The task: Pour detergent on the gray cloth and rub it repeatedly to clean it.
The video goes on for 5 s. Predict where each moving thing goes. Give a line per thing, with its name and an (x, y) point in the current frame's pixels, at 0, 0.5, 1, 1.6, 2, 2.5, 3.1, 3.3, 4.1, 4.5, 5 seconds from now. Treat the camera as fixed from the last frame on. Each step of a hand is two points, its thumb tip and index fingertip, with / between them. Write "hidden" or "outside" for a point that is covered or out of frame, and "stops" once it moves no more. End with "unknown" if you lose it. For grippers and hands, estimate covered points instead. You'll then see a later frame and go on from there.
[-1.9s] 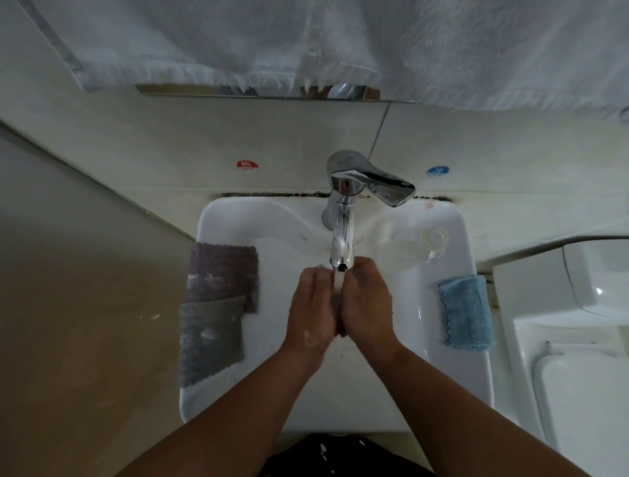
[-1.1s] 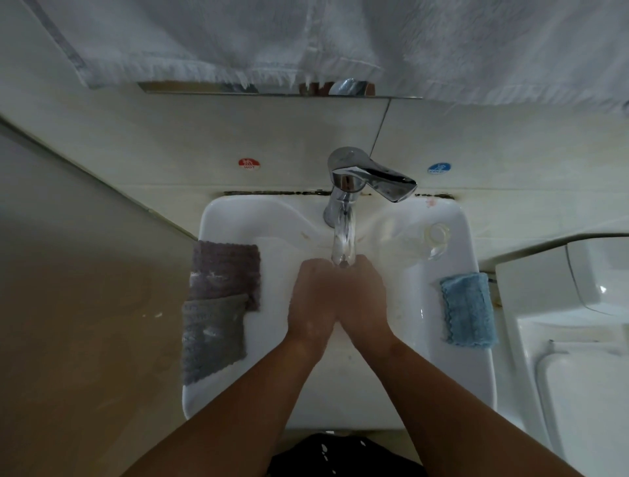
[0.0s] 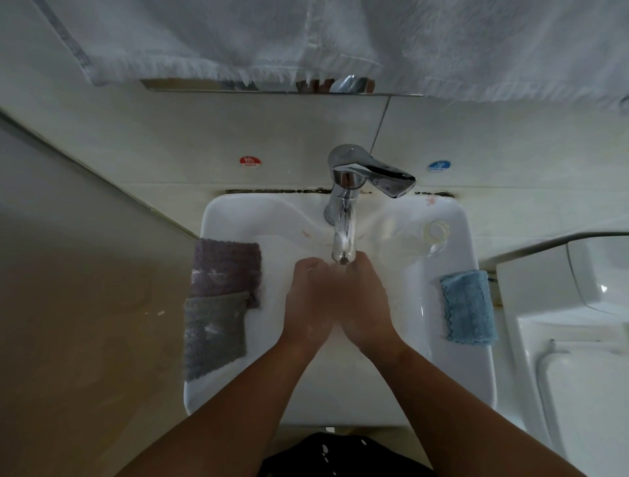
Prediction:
gray cloth: hidden hidden (372, 279) (381, 252) (362, 313) (342, 311) hidden hidden (337, 311) stops
chrome faucet handle: (379, 173) (379, 173) (379, 173) (379, 181) (382, 187) stops
left hand: (323, 260)/(330, 264) (344, 284)/(337, 279) (350, 254)/(359, 265) (365, 216)/(373, 238) (350, 290)/(361, 295) (331, 287)/(343, 293) (335, 275)/(341, 291) (331, 277)/(337, 297) (326, 278)/(334, 300) (326, 279)/(331, 285) (327, 281)/(336, 303)
right hand: (334, 264)/(333, 271) (333, 271)/(334, 282) (364, 246)/(354, 259) (383, 215)/(371, 228) (367, 285)/(360, 287) (346, 290)/(338, 274) (347, 276)/(338, 291) (351, 277)/(339, 302) (340, 283)/(335, 295) (337, 289)/(332, 296) unknown

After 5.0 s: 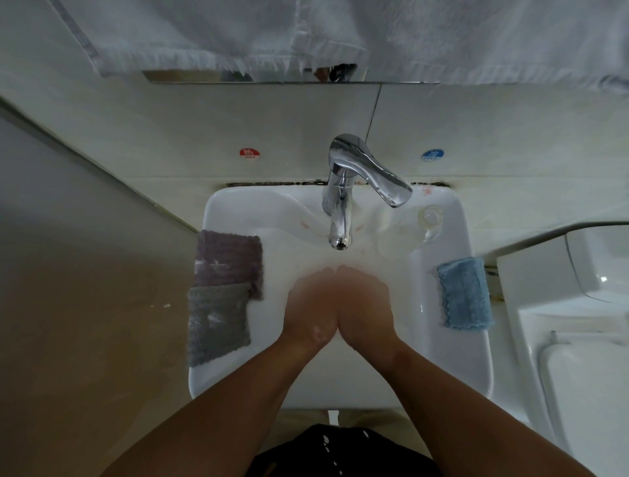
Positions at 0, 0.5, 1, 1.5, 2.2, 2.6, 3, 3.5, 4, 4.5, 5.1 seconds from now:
gray cloth: (335, 301) (335, 303) (337, 308) (339, 314) (331, 296) stops
left hand: (326, 268)/(334, 289) (318, 278)/(317, 290) (301, 283)/(310, 281) (295, 297)/(298, 292) (293, 311)/(285, 275) (295, 317)/(297, 314) (291, 313)/(290, 322) (288, 312)/(285, 318) (293, 290)/(291, 287) (283, 296)/(286, 286) (284, 300)/(291, 280)

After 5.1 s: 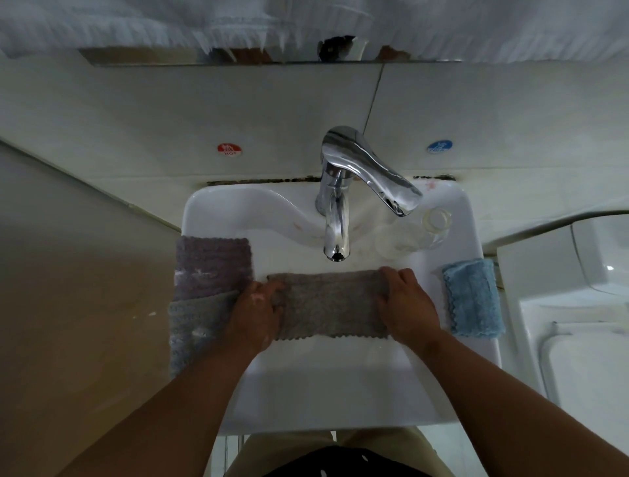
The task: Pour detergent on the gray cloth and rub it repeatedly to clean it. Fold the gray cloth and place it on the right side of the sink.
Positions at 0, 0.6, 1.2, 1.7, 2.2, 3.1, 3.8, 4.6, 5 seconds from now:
gray cloth: (329, 304) (324, 305) (334, 304) (323, 303) (329, 311) (427, 328) (467, 297) (475, 275) (474, 294)
gray cloth with white stains: (200, 329) (200, 329) (200, 329) (200, 329) (200, 329) (200, 329) (200, 329) (200, 329) (212, 334)
left hand: (277, 307)/(284, 285) (279, 323)/(281, 286) (277, 323)/(281, 278) (328, 310)/(323, 272) (321, 301)/(326, 275) (405, 282)/(405, 290) (457, 259)/(450, 270) (369, 281)/(366, 298) (192, 304)/(188, 322)
right hand: (379, 290)/(382, 273) (366, 315)/(357, 284) (392, 323)/(382, 276) (324, 326)/(320, 267) (354, 286)/(347, 284) (471, 286)/(463, 309) (495, 259)/(481, 277) (455, 281)/(464, 290) (281, 329)/(287, 330)

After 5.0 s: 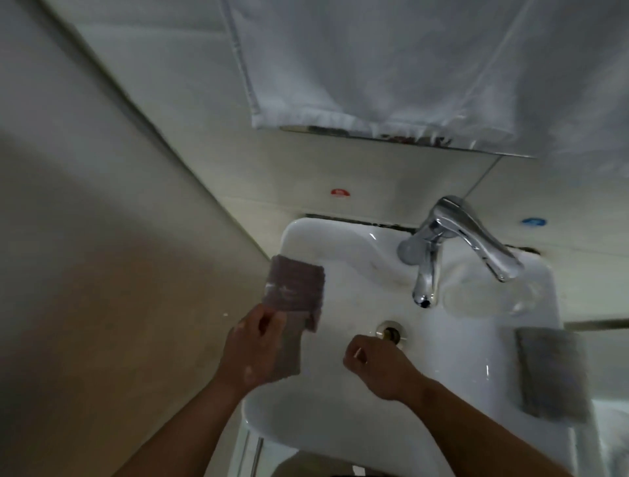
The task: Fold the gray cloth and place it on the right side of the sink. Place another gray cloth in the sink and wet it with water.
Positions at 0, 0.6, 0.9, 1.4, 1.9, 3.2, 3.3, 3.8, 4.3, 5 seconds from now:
gray cloth with white stains: (283, 346) (274, 348) (275, 352) (336, 371) (385, 352) (386, 342) (387, 342) (383, 341) (409, 371) (373, 340)
chrome faucet handle: (482, 239) (482, 239) (482, 239) (482, 239) (482, 239) (474, 231) (472, 230) (460, 231) stops
left hand: (278, 314)/(273, 329) (248, 319)/(255, 318) (241, 332)/(230, 336) (299, 364)/(311, 347) (350, 343)/(366, 315) (344, 352)/(347, 306) (344, 352)/(347, 305) (344, 358)/(345, 309) (376, 387)/(377, 334) (338, 351)/(333, 301)
right hand: (344, 358)/(348, 360) (290, 328)/(299, 326) (309, 335)/(313, 335) (385, 365)/(376, 357) (418, 385)/(418, 337) (474, 279)/(509, 236) (472, 277)/(508, 234) (415, 351)/(419, 324) (439, 392)/(456, 349) (401, 363)/(419, 320)

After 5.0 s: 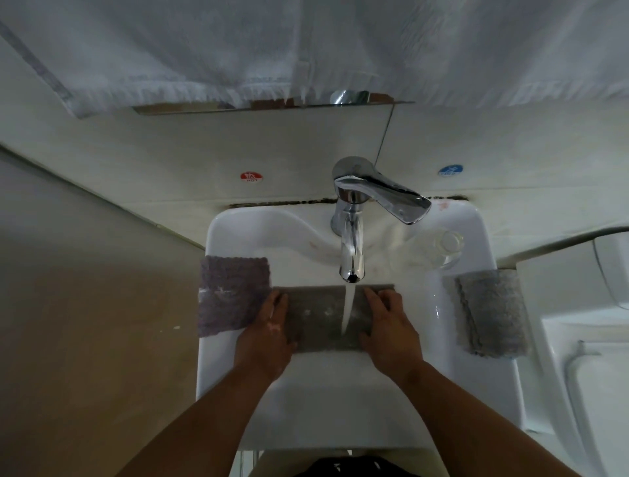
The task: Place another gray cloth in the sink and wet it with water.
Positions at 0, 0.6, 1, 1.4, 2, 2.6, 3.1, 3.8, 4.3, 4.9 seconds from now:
gray cloth with white stains: (331, 318) (357, 340) (358, 338) (359, 336) (350, 324) (343, 316) stops
clear plastic detergent bottle: (429, 251) (429, 251) (429, 251) (429, 251) (429, 251) (433, 255) (432, 257) (398, 300) (374, 332) (384, 337)
left hand: (296, 339)/(282, 289) (321, 358)/(307, 306) (319, 360)/(306, 307) (318, 358)/(303, 305) (314, 342)/(295, 291) (300, 338)/(290, 286) stops
right hand: (359, 335)/(370, 288) (386, 361)/(395, 312) (394, 316)/(412, 257) (380, 272)/(414, 202) (400, 315)/(415, 260) (399, 276)/(437, 248) (397, 270)/(418, 251) (390, 322)/(405, 290) (389, 361)/(394, 330) (400, 365)/(405, 333)

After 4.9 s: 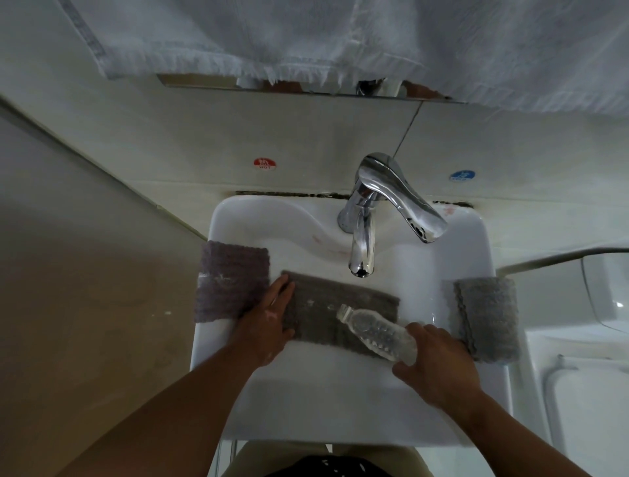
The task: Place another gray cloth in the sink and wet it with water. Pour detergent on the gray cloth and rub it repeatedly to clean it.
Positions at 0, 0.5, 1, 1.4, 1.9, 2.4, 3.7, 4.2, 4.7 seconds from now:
gray cloth with white stains: (337, 314) (338, 314) (338, 315) (338, 315) (336, 314) (342, 318) (366, 306) (352, 318) (347, 322)
clear plastic detergent bottle: (380, 335) (381, 335) (439, 269) (433, 256) stops
left hand: (296, 330)/(290, 279) (297, 328)/(290, 278) (296, 330)/(290, 279) (294, 333)/(289, 281) (298, 305)/(294, 277) (307, 319)/(302, 322) (352, 296)/(360, 301) (333, 290)/(336, 297) (335, 304)/(338, 318)
right hand: (394, 364)/(401, 334) (392, 370)/(397, 334) (399, 283)/(422, 265) (400, 266)/(427, 250) (370, 328)/(373, 295) (377, 325)/(379, 324) (362, 283)/(354, 292) (339, 300)/(336, 312) (337, 298)/(339, 309)

